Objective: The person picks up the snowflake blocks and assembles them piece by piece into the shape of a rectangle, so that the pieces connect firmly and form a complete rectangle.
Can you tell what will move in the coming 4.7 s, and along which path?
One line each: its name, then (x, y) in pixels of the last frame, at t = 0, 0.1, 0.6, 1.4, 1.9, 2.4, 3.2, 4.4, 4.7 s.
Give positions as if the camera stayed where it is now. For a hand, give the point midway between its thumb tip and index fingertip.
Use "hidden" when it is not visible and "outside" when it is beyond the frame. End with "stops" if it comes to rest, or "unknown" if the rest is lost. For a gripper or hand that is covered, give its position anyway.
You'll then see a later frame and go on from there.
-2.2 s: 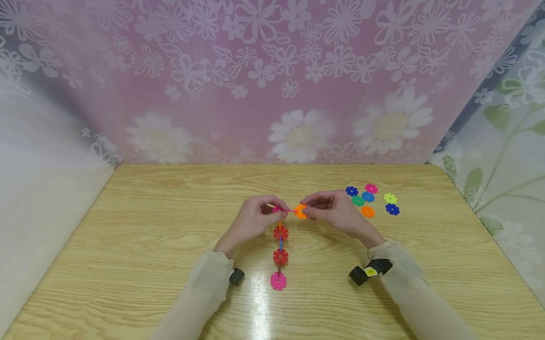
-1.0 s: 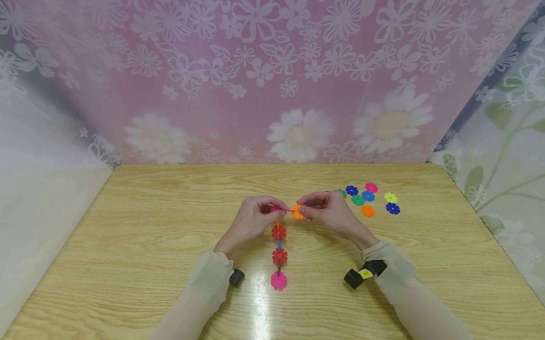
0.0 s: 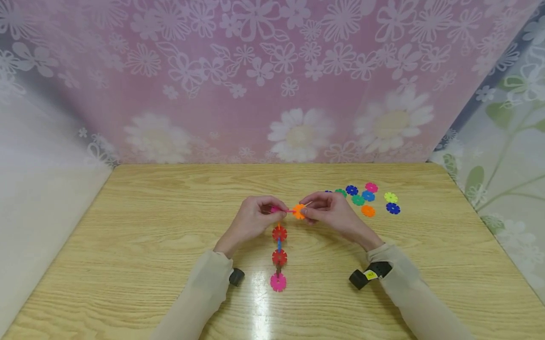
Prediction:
multicolored snowflake block chain: (279, 233) (279, 233) (278, 231) (278, 232) (277, 235) (277, 237) (282, 241) (287, 245) (286, 244)
orange snowflake block: hidden hidden hidden hidden hidden hidden (340, 213) (335, 214) (327, 213)
left hand: (293, 213) (293, 213) (292, 211) (291, 213) (298, 213) (298, 216) (303, 219) stops
right hand: (307, 208) (308, 208) (306, 206) (303, 206) (306, 208) (325, 205) (348, 214) (344, 214) (337, 214)

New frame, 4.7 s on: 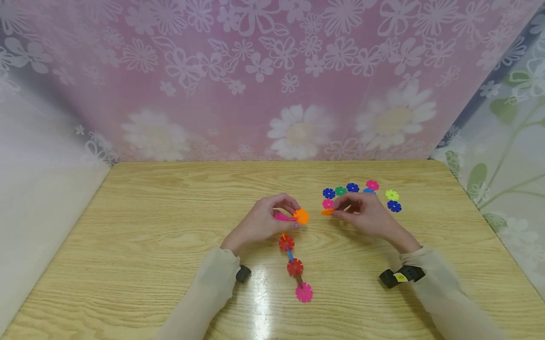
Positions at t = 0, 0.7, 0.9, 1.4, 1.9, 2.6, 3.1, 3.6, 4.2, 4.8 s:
multicolored snowflake block chain: (286, 243) (288, 242) (290, 241) (292, 238) (292, 238) (287, 237) (276, 238) (272, 241) stops
orange snowflake block: (301, 216) (304, 215) (306, 214) (308, 212) (308, 212) (304, 213) (297, 216) (293, 216) stops
orange snowflake block: (328, 212) (317, 213) (317, 213) (319, 211) (319, 212) (316, 214) (308, 219) (304, 221) stops
right hand: (338, 213) (329, 214) (329, 213) (329, 213) (327, 215) (328, 215) (321, 224) (331, 217) (338, 206) (336, 209)

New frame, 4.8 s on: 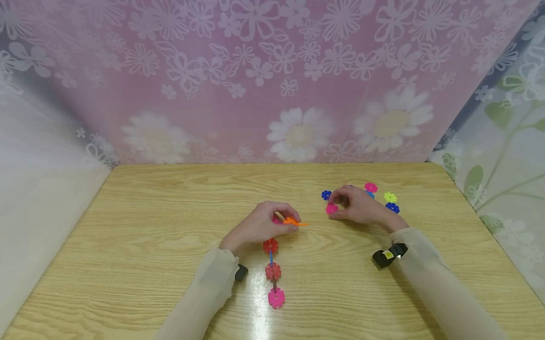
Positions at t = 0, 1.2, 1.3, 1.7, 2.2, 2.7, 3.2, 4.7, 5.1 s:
pink snowflake block: (332, 210) (322, 215) (320, 215) (315, 217) (314, 218) (315, 219) (312, 218) (303, 218) (302, 215)
right hand: (335, 211) (329, 212) (328, 213) (325, 216) (323, 216) (322, 217) (333, 214) (371, 212) (371, 214)

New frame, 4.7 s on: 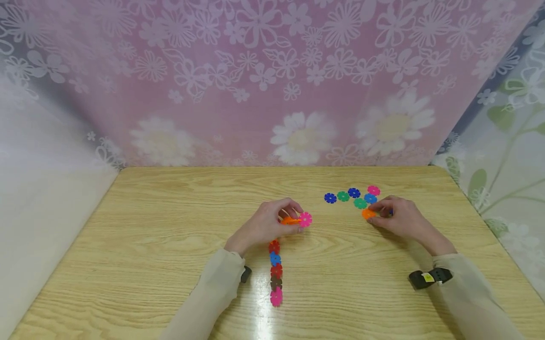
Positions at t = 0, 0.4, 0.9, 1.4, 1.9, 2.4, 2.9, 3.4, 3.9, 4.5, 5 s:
pink snowflake block: (306, 219) (304, 216) (301, 207) (302, 208) (303, 213) (307, 217) (308, 220) (309, 220) (308, 220) (307, 220) (304, 218)
orange snowflake block: (369, 214) (368, 215) (359, 211) (337, 205) (320, 208) (318, 212) (320, 216) (319, 218) stops
left hand: (307, 222) (309, 220) (307, 212) (308, 213) (310, 216) (312, 219) (313, 222) (315, 220) stops
right hand: (373, 215) (374, 216) (367, 211) (346, 207) (330, 209) (330, 214) (331, 217) (329, 220) (327, 219) (331, 219) (351, 208)

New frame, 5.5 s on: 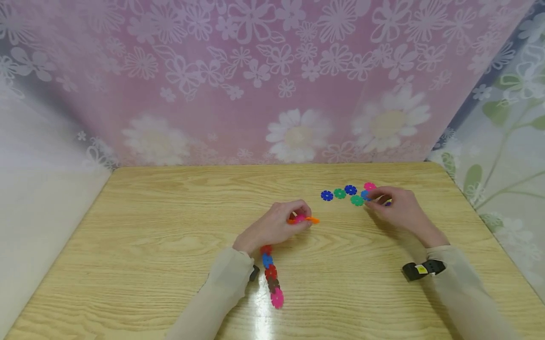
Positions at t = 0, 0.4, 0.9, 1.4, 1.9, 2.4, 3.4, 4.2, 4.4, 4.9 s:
multicolored snowflake block chain: (266, 250) (267, 251) (268, 251) (264, 252) (265, 251) (264, 253) (263, 257) stops
pink snowflake block: (301, 218) (300, 217) (298, 217) (296, 217) (297, 217) (293, 217) (289, 214) (286, 220) stops
orange snowflake block: (313, 220) (313, 217) (312, 217) (309, 217) (310, 218) (306, 216) (301, 212) (294, 212) stops
dark blue snowflake block: (392, 207) (392, 207) (393, 206) (389, 211) (360, 210) (335, 211) (313, 210) (303, 215) stops
left hand: (316, 223) (315, 220) (314, 219) (311, 220) (312, 221) (310, 219) (306, 216) (296, 215) stops
right hand: (371, 201) (387, 205) (397, 209) (391, 211) (367, 207) (342, 209) (322, 208) (310, 211) (308, 213) (305, 212)

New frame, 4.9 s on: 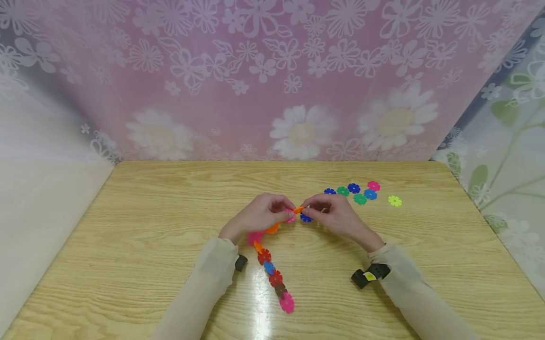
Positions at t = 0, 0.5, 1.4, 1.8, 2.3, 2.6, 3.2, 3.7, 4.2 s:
multicolored snowflake block chain: (264, 257) (277, 261) (298, 256) (299, 255) (303, 255) stops
orange snowflake block: (272, 230) (270, 229) (277, 233) (278, 231) (281, 232) (281, 230) (282, 234) stops
pink snowflake block: (290, 218) (281, 211) (276, 211) (278, 210) (279, 210) (281, 209) (282, 212) stops
left hand: (300, 214) (290, 205) (283, 207) (283, 207) (283, 207) (284, 206) (285, 209) stops

